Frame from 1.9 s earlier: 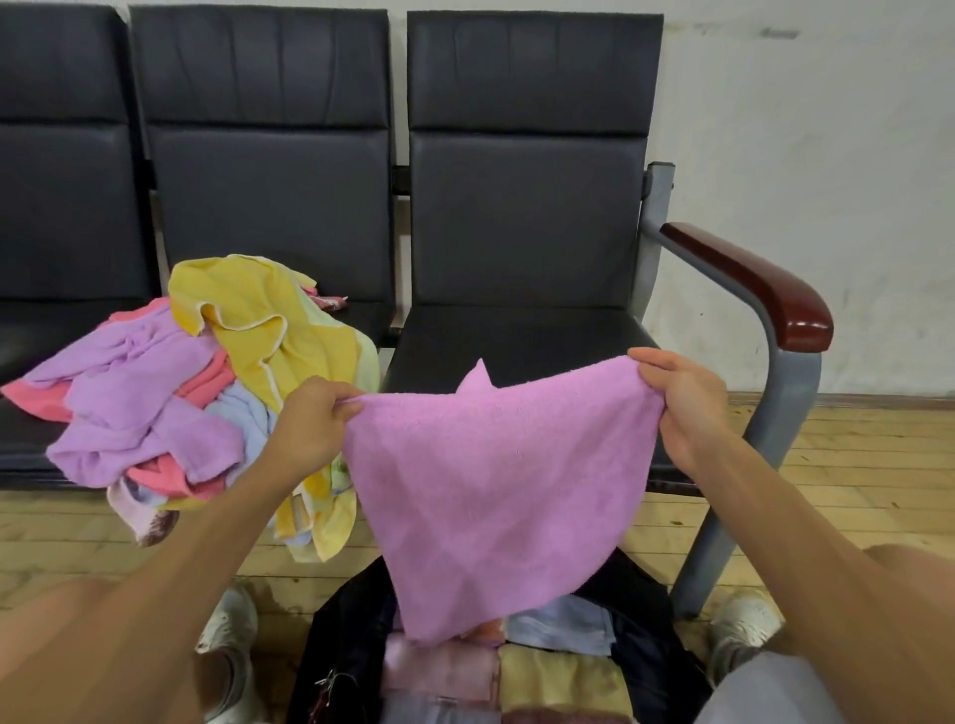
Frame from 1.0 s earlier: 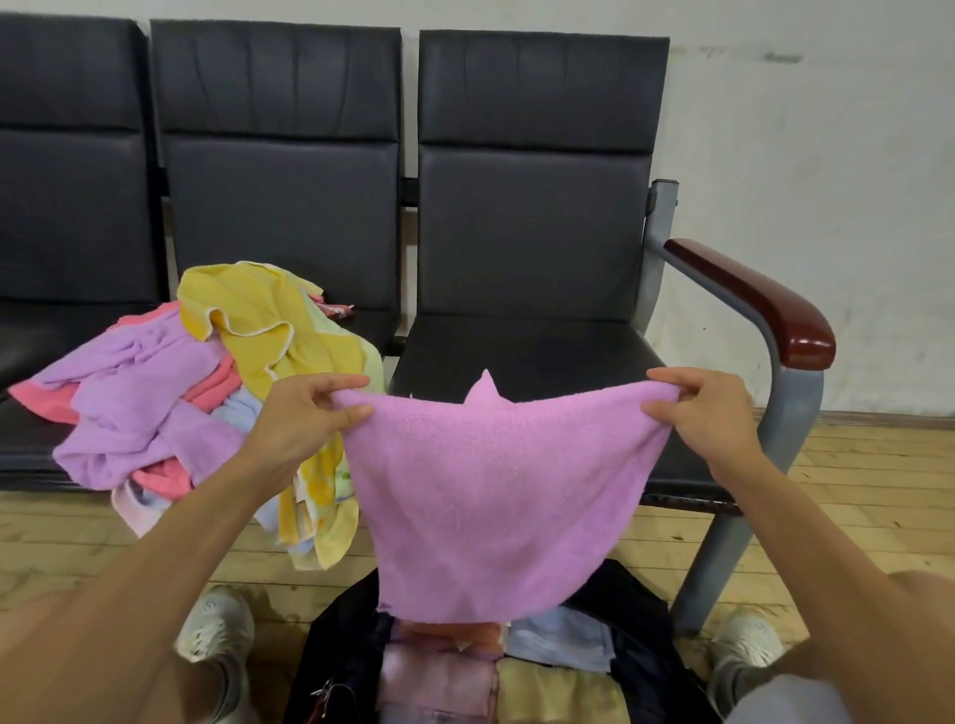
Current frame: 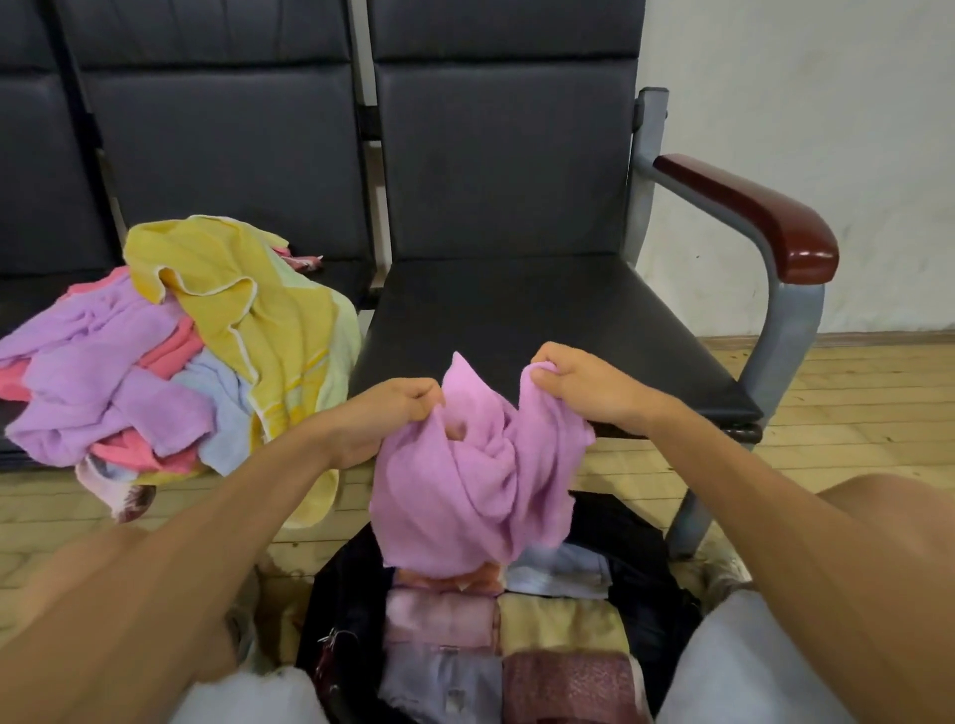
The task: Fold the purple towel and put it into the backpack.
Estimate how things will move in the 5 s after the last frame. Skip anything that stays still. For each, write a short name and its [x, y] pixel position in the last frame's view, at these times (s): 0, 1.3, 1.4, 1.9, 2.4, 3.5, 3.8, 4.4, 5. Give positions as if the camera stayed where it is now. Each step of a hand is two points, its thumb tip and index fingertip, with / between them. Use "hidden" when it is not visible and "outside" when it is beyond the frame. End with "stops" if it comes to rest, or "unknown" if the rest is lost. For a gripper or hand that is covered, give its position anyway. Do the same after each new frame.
purple towel: [477, 478] [488, 430] [486, 422] [505, 409] [504, 379] [500, 361] [503, 362] [491, 368] [552, 381]
left hand: [437, 413]/[439, 427] [316, 310]/[320, 315] [316, 310]/[321, 318] [340, 281]/[354, 289] [386, 256]/[397, 260] [384, 363]/[389, 373] [391, 371]/[361, 379] [388, 328]/[383, 334] [584, 308]/[567, 351]
right hand: [534, 368]/[530, 382] [654, 310]/[657, 314] [652, 318]/[654, 322] [663, 291]/[669, 290] [625, 250]/[608, 249] [622, 365]/[633, 385] [621, 364]/[643, 373] [587, 369]/[597, 368] [613, 382]/[598, 383]

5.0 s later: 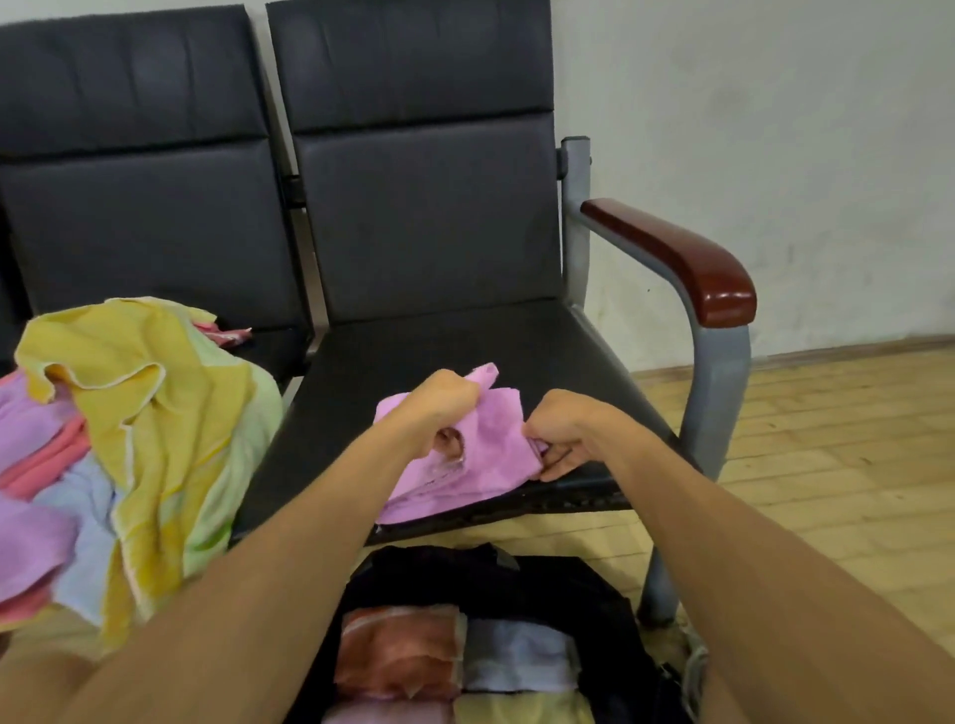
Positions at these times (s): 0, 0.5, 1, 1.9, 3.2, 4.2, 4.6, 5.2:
purple towel: [470, 455] [456, 445] [444, 470] [431, 475] [429, 481] [509, 630] [523, 646] [524, 649]
left hand: [495, 374]/[484, 421] [390, 436]/[392, 427] [387, 482]/[375, 469] [369, 468]/[387, 476] [358, 495]/[357, 448] [473, 648]/[455, 615] [462, 634]/[455, 631] [471, 652]/[468, 643]
right hand: [538, 450]/[524, 452] [522, 410]/[537, 432] [476, 449]/[497, 449] [475, 432]/[467, 436] [489, 477]/[481, 458] [560, 633]/[558, 628] [566, 646]/[574, 651] [576, 664]/[585, 671]

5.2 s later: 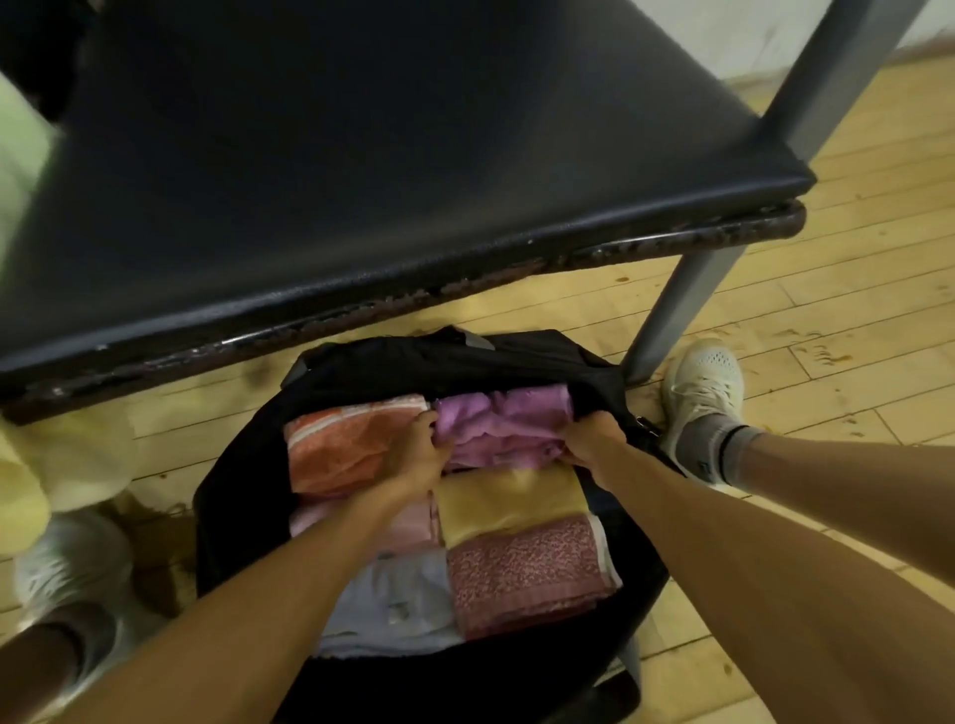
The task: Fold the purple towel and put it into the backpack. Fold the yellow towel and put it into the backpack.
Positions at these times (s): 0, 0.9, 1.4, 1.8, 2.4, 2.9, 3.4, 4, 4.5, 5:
purple towel: [503, 428] [503, 480] stops
yellow towel with white trim: [15, 493] [15, 493] outside outside [140, 160] [174, 195] [136, 177] [268, 175] [270, 205] [322, 219]
left hand: [445, 440]/[441, 431] outside outside outside [216, 280]/[251, 161] [122, 311]/[91, 241] [97, 248]/[108, 253] [102, 327]/[83, 384] [139, 287]/[124, 285] [104, 391]/[72, 409]
right hand: [558, 433]/[565, 437] [55, 220]/[29, 237] outside outside [329, 22]/[313, 45] [324, 181]/[293, 191] [177, 242]/[198, 236] outside/[439, 14] [289, 33]/[342, 77] outside

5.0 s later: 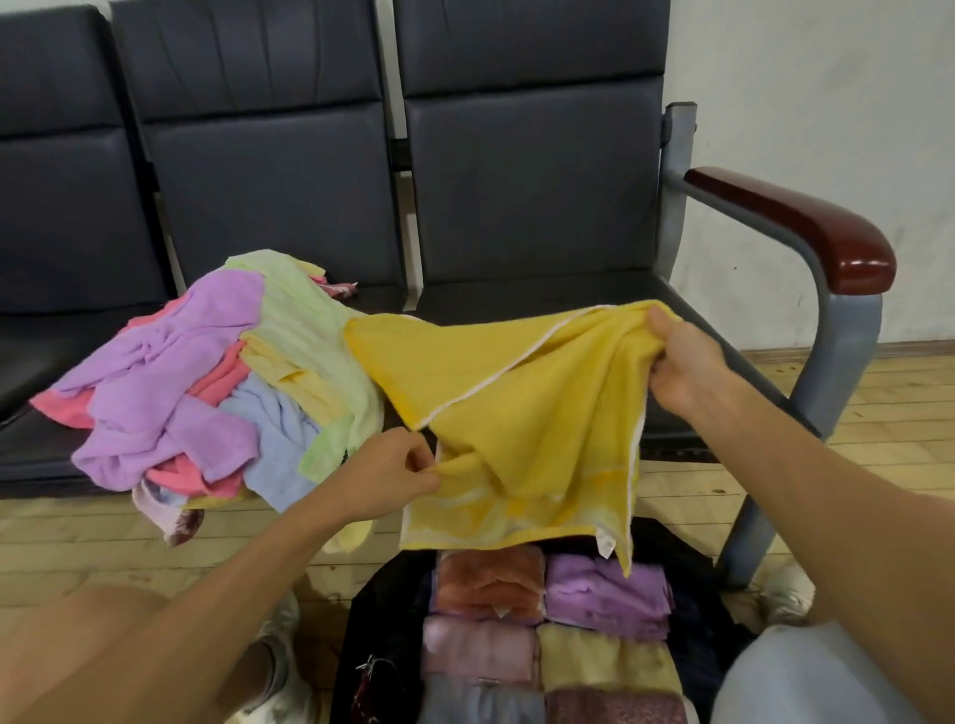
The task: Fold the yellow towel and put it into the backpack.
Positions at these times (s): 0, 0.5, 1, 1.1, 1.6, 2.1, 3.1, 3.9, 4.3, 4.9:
yellow towel with white trim: [515, 411] [525, 420] [524, 443] [525, 447] [509, 480] [502, 507] [541, 511] [558, 571] [527, 553] [540, 467]
left hand: [437, 471]/[425, 476] [450, 430]/[449, 416] [448, 412]/[444, 422] [439, 422]/[439, 431] [415, 438]/[428, 435] [399, 392]/[431, 395] [409, 414]/[431, 424] [427, 476]/[450, 445] [388, 412]/[414, 416] [405, 433]/[402, 359]
right hand: [642, 313]/[635, 320] [621, 357]/[631, 349] [612, 355]/[628, 355] [615, 357]/[635, 356] [617, 373]/[634, 371] [556, 439]/[546, 404] [616, 397]/[620, 407] [675, 519]/[690, 537] [666, 396]/[654, 417] [705, 350]/[699, 322]

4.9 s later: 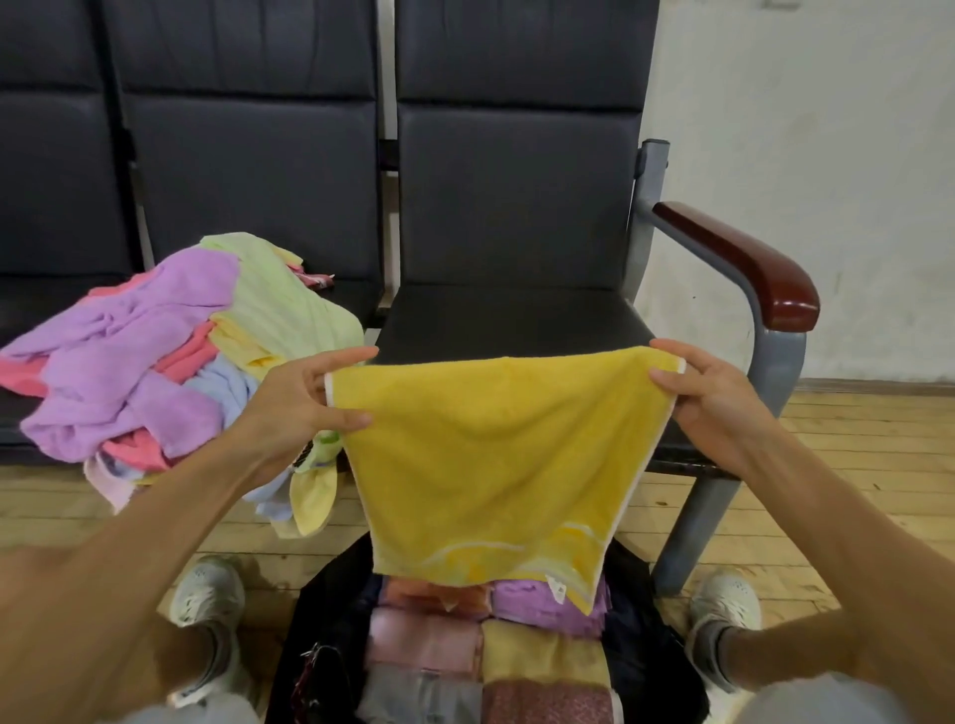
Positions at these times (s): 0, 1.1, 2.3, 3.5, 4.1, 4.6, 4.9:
yellow towel with white trim: [495, 463] [484, 486] [484, 492] [509, 414] [506, 413] [481, 409] [487, 420]
left hand: [371, 422]/[374, 352] [338, 358]/[344, 359] [357, 412]/[359, 393] [388, 304]/[389, 307] [397, 292]/[398, 298] [334, 267]/[343, 273] [353, 288]/[360, 293]
right hand: [651, 368]/[648, 342] [646, 372]/[629, 382] [622, 418]/[623, 400] [650, 316]/[635, 323] [644, 321]/[637, 332] [668, 298]/[654, 308] [668, 308]/[651, 319]

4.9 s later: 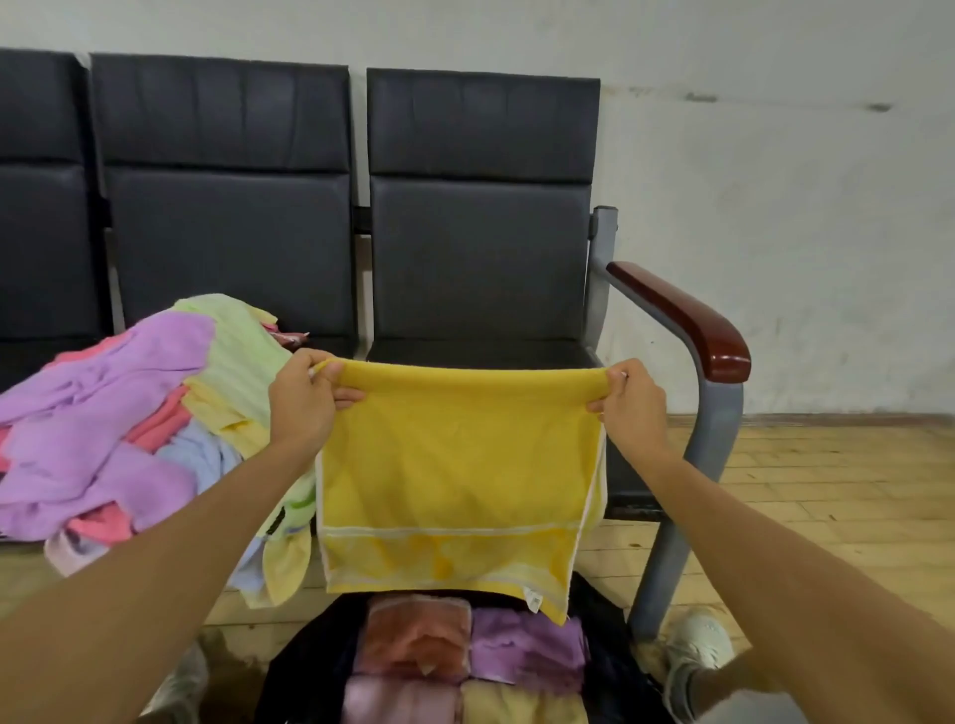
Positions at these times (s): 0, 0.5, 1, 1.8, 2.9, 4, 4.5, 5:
yellow towel with white trim: [458, 478] [482, 457] [493, 471] [469, 448] [465, 439] [466, 444] [432, 452] [464, 454]
left hand: [329, 357]/[335, 361] [381, 354]/[382, 356] [403, 444]/[406, 436] [366, 403]/[380, 397] [364, 427]/[380, 419] [365, 449]/[334, 453] [338, 406]/[313, 407] [477, 404]/[467, 400]
right hand: [618, 367]/[605, 376] [590, 349]/[583, 358] [574, 397]/[569, 403] [586, 370]/[575, 366] [564, 419]/[558, 428] [567, 437]/[587, 438] [509, 435]/[532, 439] [518, 449]/[518, 450]

